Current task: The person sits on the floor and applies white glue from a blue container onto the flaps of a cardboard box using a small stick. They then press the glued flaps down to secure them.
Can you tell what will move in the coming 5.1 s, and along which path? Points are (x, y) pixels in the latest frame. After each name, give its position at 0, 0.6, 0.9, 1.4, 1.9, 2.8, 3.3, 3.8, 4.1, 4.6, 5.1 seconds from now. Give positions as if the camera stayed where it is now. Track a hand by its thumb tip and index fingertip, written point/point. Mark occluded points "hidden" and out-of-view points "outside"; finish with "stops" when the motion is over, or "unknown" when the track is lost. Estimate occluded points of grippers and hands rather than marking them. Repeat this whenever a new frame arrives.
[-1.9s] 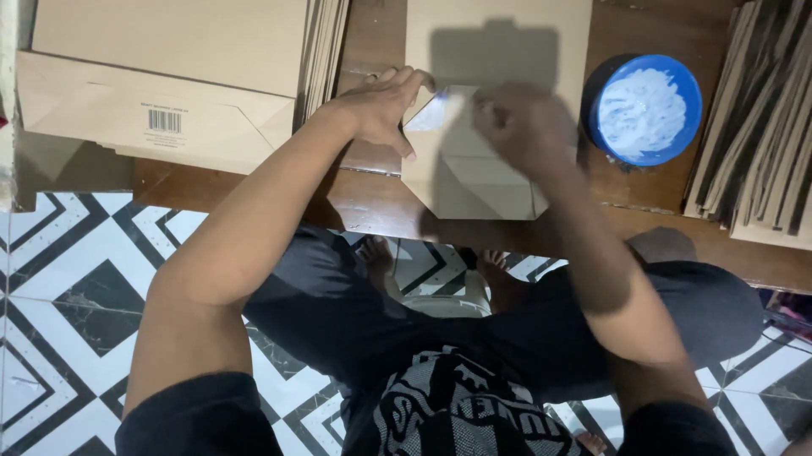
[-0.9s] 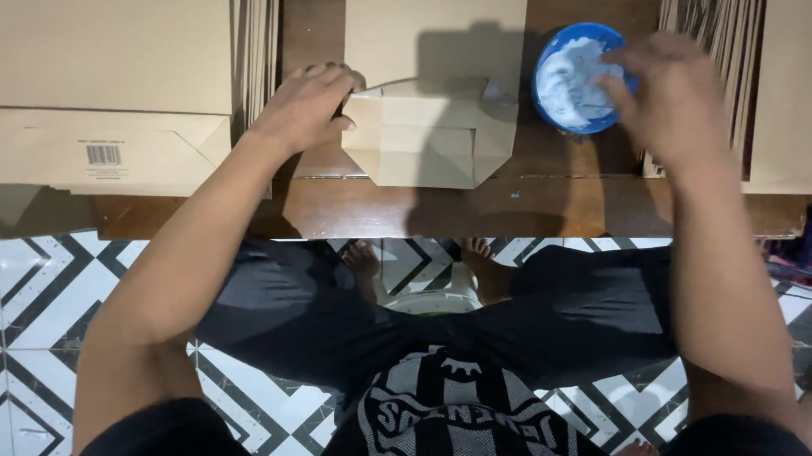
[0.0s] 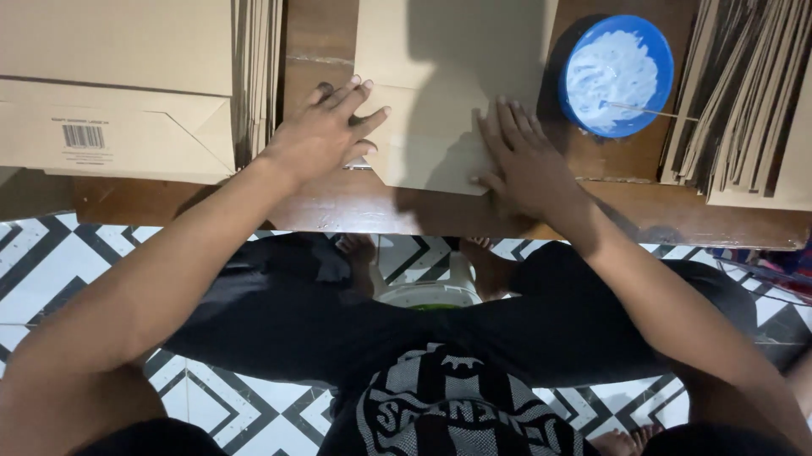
left hand: (371, 149)/(382, 108) (373, 156)/(362, 95) (371, 162)/(383, 115) (375, 158)/(368, 99) (343, 153)/(393, 127) (371, 160)/(367, 107) (366, 161)/(399, 156) (369, 160)/(403, 150) (372, 161)/(401, 140) (383, 163)/(394, 126) (384, 160)/(399, 126)
right hand: (473, 175)/(481, 113) (476, 180)/(513, 113) (484, 179)/(493, 130) (485, 179)/(519, 118) (494, 173)/(492, 145) (493, 162)/(512, 126) (482, 173)/(485, 159) (480, 171)/(480, 151) (476, 175)/(467, 158) (384, 88)/(400, 32) (481, 84)/(493, 43)

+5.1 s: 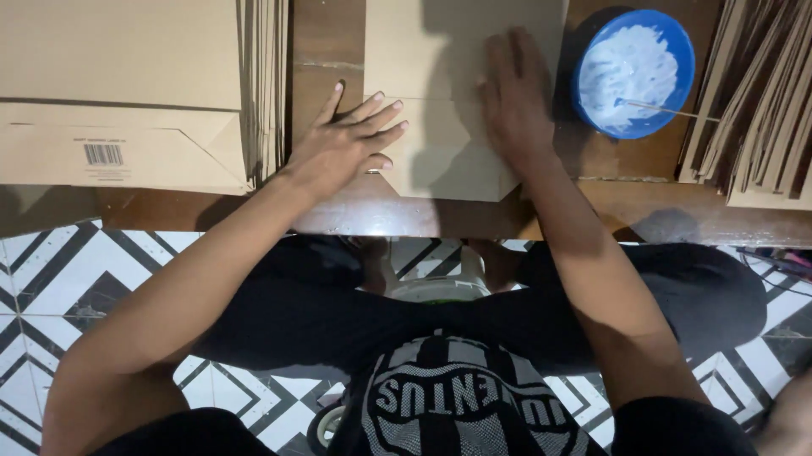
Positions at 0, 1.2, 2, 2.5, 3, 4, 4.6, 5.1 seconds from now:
brown paper bag with folded bottom flaps: (457, 89) (449, 45) (462, 34) (468, 41) (452, 49) (449, 59) stops
thin glue applicator stick: (669, 111) (653, 100) (662, 71) (639, 65) (627, 54) (528, 128) (522, 143) (539, 117)
left hand: (387, 163)/(402, 128) (366, 117)/(403, 62) (397, 137)/(418, 68) (407, 142)/(423, 71) (386, 148)/(410, 70) stops
right hand: (484, 83)/(496, 40) (663, 101)/(688, 63) (670, 67)/(667, 55) (652, 57)/(650, 48) (656, 41)/(660, 32) (541, 121)/(530, 114) (531, 129)/(520, 120) (542, 105)/(536, 96)

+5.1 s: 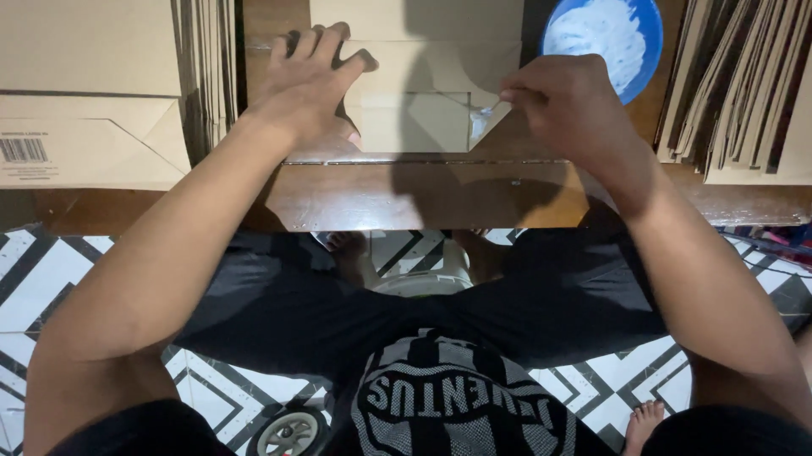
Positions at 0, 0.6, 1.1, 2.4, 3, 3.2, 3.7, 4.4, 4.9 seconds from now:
thin glue applicator stick: (499, 104) (491, 102) (504, 110) (509, 130) (516, 123) (497, 146) (489, 158) (509, 143) (509, 145)
left hand: (352, 147)/(370, 63) (353, 148)/(370, 64) (353, 147)/(370, 64) (348, 143)/(365, 60) (350, 146)/(366, 62) (349, 144)/(366, 62) (348, 147)/(366, 64) (366, 157)/(381, 76) (377, 157)/(387, 73)
right hand: (508, 94)/(501, 84) (502, 94)/(504, 84) (523, 104)/(533, 100) (531, 148)/(535, 148) (535, 145)/(541, 150) (522, 169)/(520, 167) (511, 178)/(509, 177) (530, 155)/(535, 159) (533, 161)/(536, 163)

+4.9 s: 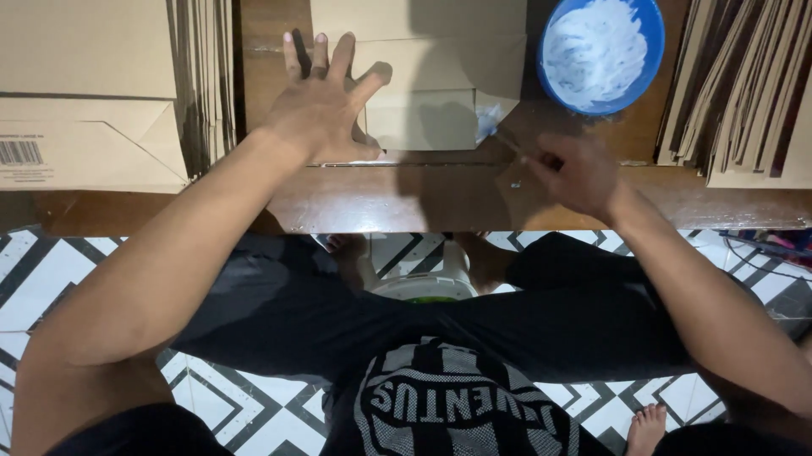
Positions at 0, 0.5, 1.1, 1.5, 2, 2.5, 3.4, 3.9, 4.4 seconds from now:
thin glue applicator stick: (511, 146) (527, 131) (510, 140) (514, 133) (523, 129) (504, 146) (508, 145) (501, 161) (502, 155)
right hand: (535, 162)/(538, 163) (542, 151)/(553, 159) (528, 157)/(536, 164) (530, 151)/(540, 158) (542, 147)/(548, 155) (522, 161)/(527, 166) (534, 159)/(537, 162) (525, 170)/(530, 172) (528, 163)/(534, 168)

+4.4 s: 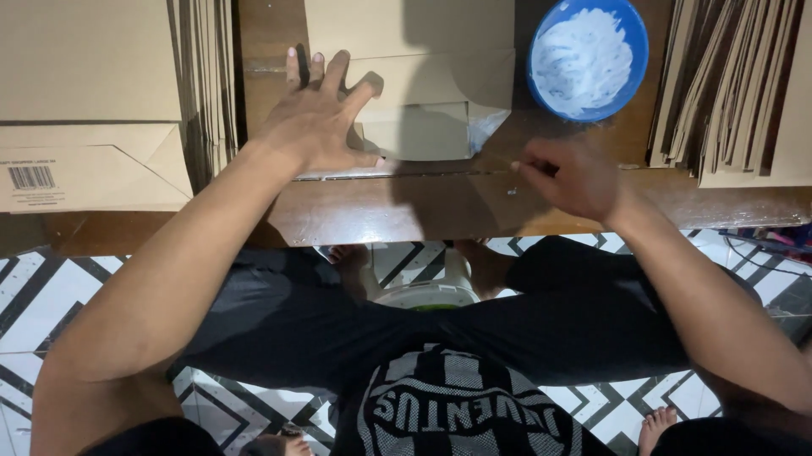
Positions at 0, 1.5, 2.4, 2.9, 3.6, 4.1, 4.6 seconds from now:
brown paper bag with folded bottom flaps: (411, 63) (409, 63) (428, 56) (425, 61) (417, 66) (426, 72) (425, 70)
thin glue applicator stick: (497, 158) (499, 142) (546, 84) (572, 52) (604, 75) (476, 172) (485, 164)
left hand: (376, 162)/(378, 87) (378, 168)/(379, 93) (377, 174)/(389, 95) (381, 175)/(390, 95) (383, 179)/(387, 106) (384, 176)/(391, 106) (385, 172)/(390, 104)
right hand: (523, 165)/(529, 170) (526, 149)/(523, 144) (622, 49)/(622, 37) (593, 54)/(600, 52) (633, 84)/(628, 89) (492, 202)/(488, 190) (492, 191)/(496, 215)

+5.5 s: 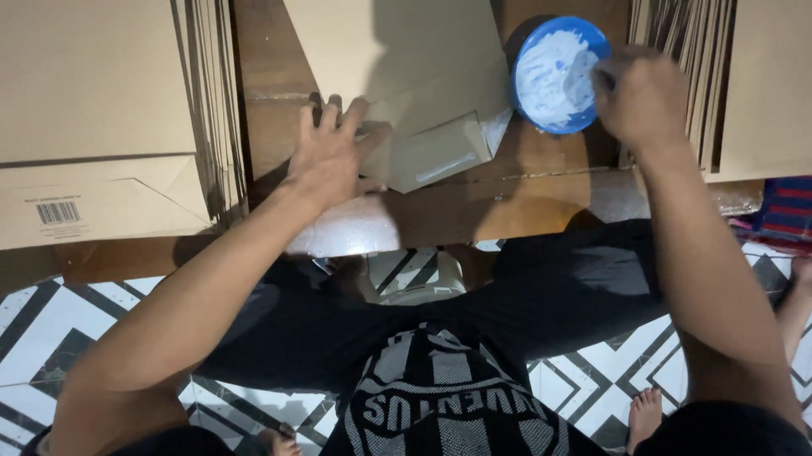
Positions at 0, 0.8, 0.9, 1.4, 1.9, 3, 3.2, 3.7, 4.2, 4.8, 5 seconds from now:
brown paper bag with folded bottom flaps: (409, 79) (410, 81) (408, 78) (391, 80) (389, 91) (400, 91) stops
thin glue applicator stick: hidden (544, 102) (543, 102) (570, 124) (457, 174) (448, 177) (426, 191) (463, 166) (435, 181) (402, 198) (461, 168)
left hand: (375, 181)/(388, 124) (385, 186)/(386, 124) (386, 185)/(386, 124) (362, 191)/(366, 124) (343, 177)/(358, 128) (371, 186)/(369, 120) (370, 185)/(370, 120) (373, 183)/(389, 137) (373, 186)/(382, 145) stops
right hand: (604, 76)/(603, 70) (559, 103)/(561, 102) (562, 104)/(564, 97) (588, 135)/(587, 131) (472, 196)/(473, 186) (453, 196)/(459, 207) (441, 205)/(445, 212) (472, 185)/(478, 199) (484, 179)/(491, 200) (424, 218)/(423, 216) (470, 193)/(470, 194)

